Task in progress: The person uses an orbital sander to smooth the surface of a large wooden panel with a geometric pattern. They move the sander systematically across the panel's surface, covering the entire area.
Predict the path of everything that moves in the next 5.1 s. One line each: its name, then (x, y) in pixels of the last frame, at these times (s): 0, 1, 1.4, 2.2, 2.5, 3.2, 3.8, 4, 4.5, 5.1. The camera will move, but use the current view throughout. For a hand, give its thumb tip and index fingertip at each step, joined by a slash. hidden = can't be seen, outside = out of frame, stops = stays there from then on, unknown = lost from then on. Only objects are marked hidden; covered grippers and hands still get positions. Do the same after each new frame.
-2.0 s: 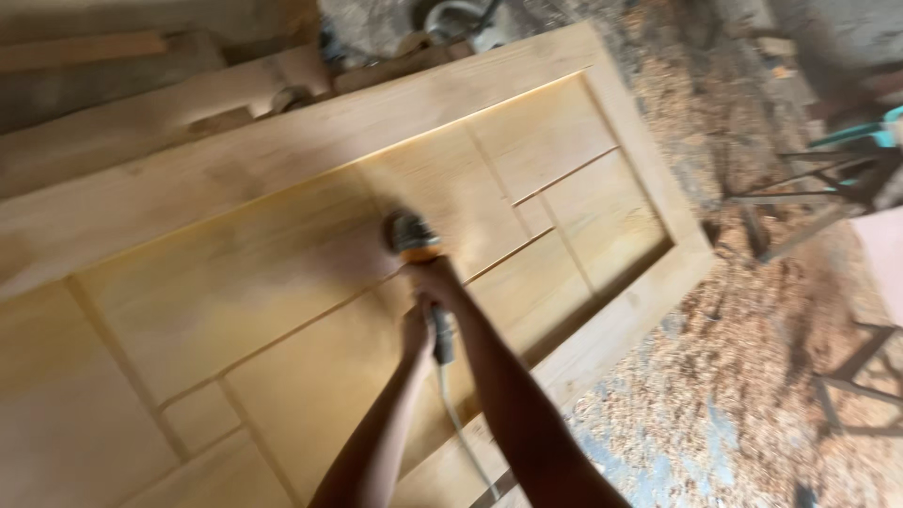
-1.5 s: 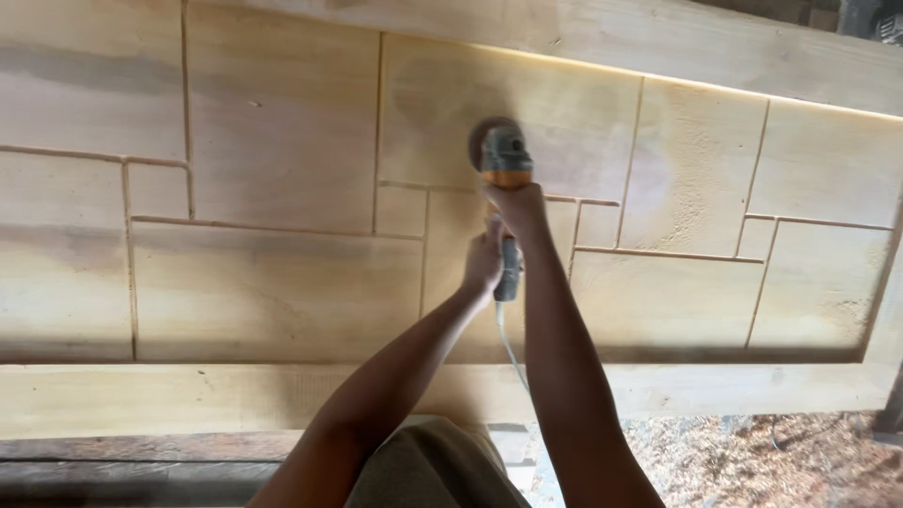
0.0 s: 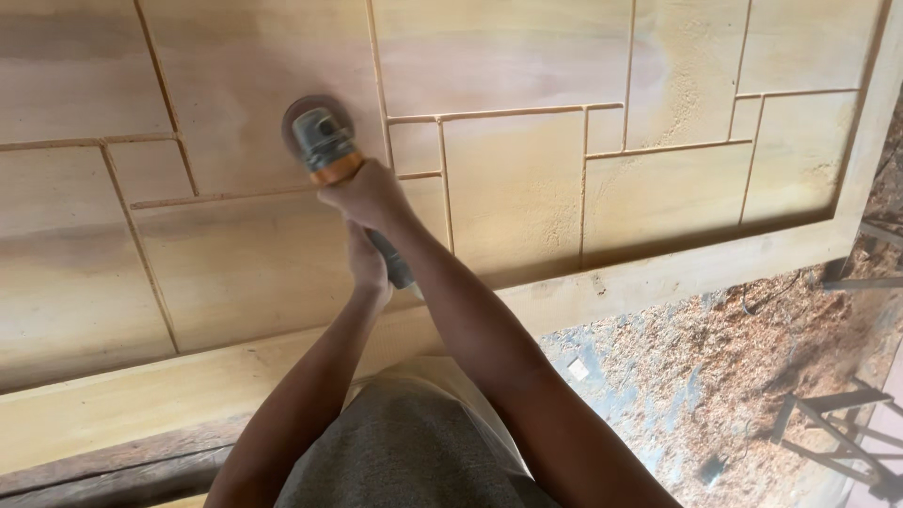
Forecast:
orange and gray corded disc sander: (339, 171) (476, 211) (400, 228) (257, 257) (424, 244) (455, 261) (392, 244) (380, 250) (322, 254) (324, 288)
left hand: (349, 217)/(379, 217) (466, 240)/(493, 265) (390, 258)/(425, 285) (270, 297)/(311, 282) (406, 275)/(431, 301) (447, 290)/(470, 307) (378, 273)/(413, 298) (367, 278)/(404, 306) (314, 288)/(358, 309) (323, 322)/(359, 325)
right hand: (324, 197)/(342, 186) (457, 226)/(465, 224) (378, 244)/(391, 246) (242, 286)/(265, 269) (390, 262)/(400, 260) (434, 275)/(443, 270) (366, 259)/(374, 260) (353, 265)/(361, 265) (300, 276)/(315, 275) (301, 314)/(318, 302)

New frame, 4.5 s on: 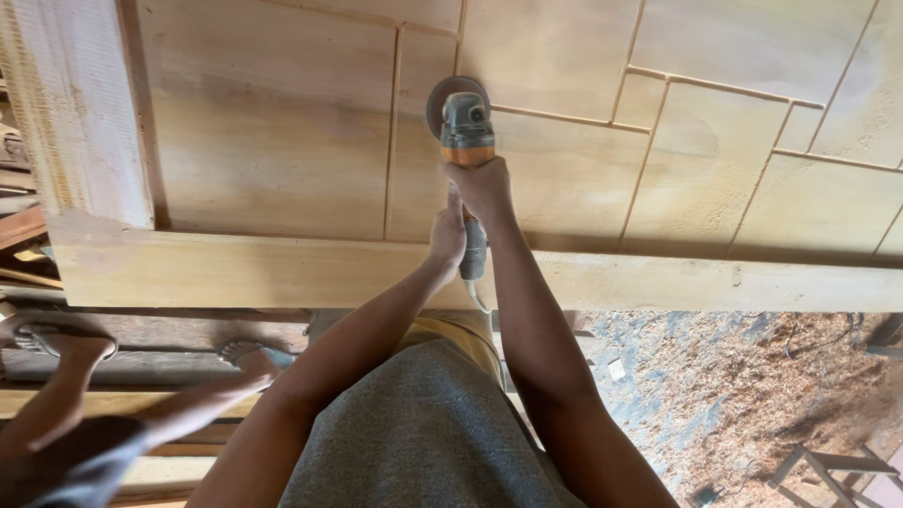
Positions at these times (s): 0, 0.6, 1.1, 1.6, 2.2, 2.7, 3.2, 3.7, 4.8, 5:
orange and gray corded disc sander: (468, 155) (454, 193) (596, 228) (538, 218) (442, 222) (483, 246) (573, 252) (583, 257) (467, 248) (437, 241)
left hand: (450, 188)/(479, 222) (442, 227)/(467, 243) (575, 251)/(581, 283) (517, 243)/(533, 276) (432, 256)/(460, 274) (475, 278)/(498, 285) (555, 277)/(567, 302) (568, 279)/(573, 307) (458, 275)/(478, 298) (425, 271)/(448, 292)
right hand: (447, 169)/(457, 174) (435, 209)/(447, 204) (572, 236)/(576, 236) (511, 227)/(517, 231) (419, 239)/(430, 232) (464, 264)/(476, 253) (548, 261)/(553, 258) (558, 263)/(561, 260) (440, 260)/(446, 257) (408, 257)/(416, 255)

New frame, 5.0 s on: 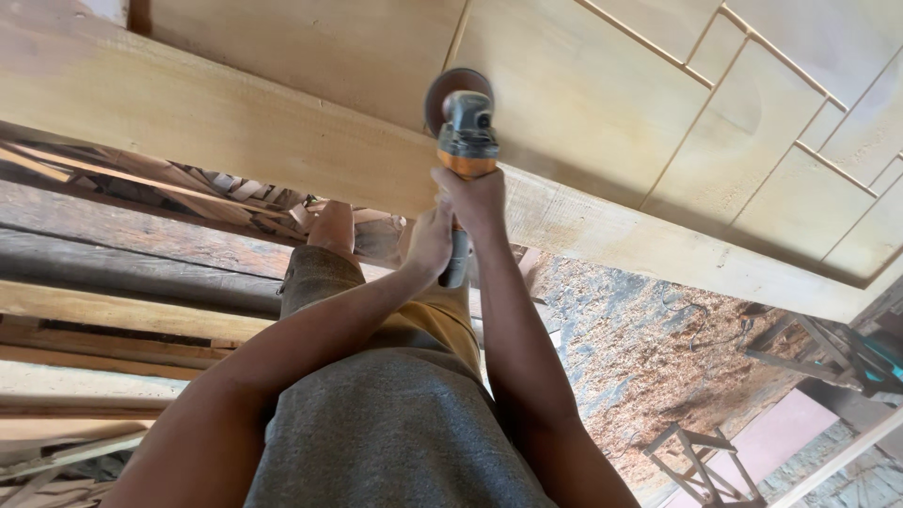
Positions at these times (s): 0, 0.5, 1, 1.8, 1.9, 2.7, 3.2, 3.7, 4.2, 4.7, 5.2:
orange and gray corded disc sander: (467, 164) (438, 160) (584, 216) (571, 210) (555, 206) (369, 126) (515, 85) (619, 70) outside (581, 24) outside
left hand: (445, 196)/(460, 224) (419, 197)/(450, 203) (566, 249)/(568, 263) (549, 231)/(544, 259) (533, 226)/(533, 252) (361, 173)/(393, 168) (491, 130)/(516, 158) (589, 93)/(590, 142) (438, 39)/(465, 69) (544, 56)/(549, 107) outside
right hand: (437, 173)/(444, 173) (415, 177)/(429, 170) (561, 224)/(567, 220) (544, 212)/(546, 211) (528, 207)/(531, 206) (349, 149)/(367, 147) (498, 102)/(508, 100) (594, 71)/(593, 76) outside (550, 26)/(554, 33) outside

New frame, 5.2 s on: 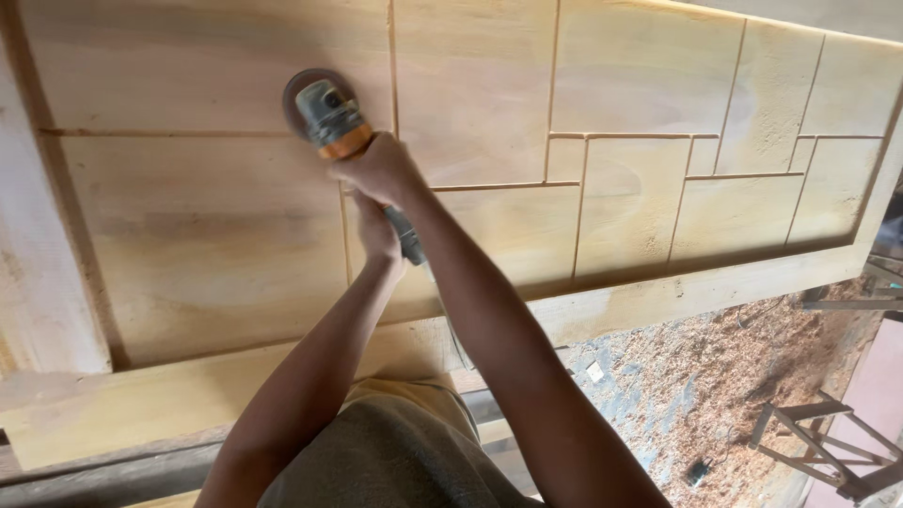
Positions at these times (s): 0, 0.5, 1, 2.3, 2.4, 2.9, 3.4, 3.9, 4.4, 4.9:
orange and gray corded disc sander: (347, 144) (560, 100) (481, 81) (434, 115) (410, 111) (553, 52) (410, 2) outside (509, 21) (478, 22)
left hand: (356, 190)/(393, 192) (545, 126)/(554, 173) (468, 112)/(489, 159) (431, 156)/(462, 181) (410, 155)/(448, 172) (537, 84)/(549, 134) (402, 47)/(438, 88) (400, 43)/(444, 80) (500, 59)/(528, 105) (466, 64)/(495, 108)
right hand: (338, 171)/(355, 160) (534, 109)/(539, 109) (456, 95)/(463, 93) (420, 137)/(431, 132) (402, 134)/(416, 126) (527, 63)/(530, 68) (386, 26)/(404, 23) (381, 26)/(398, 21) (489, 46)/(497, 48) (451, 43)/(467, 43)

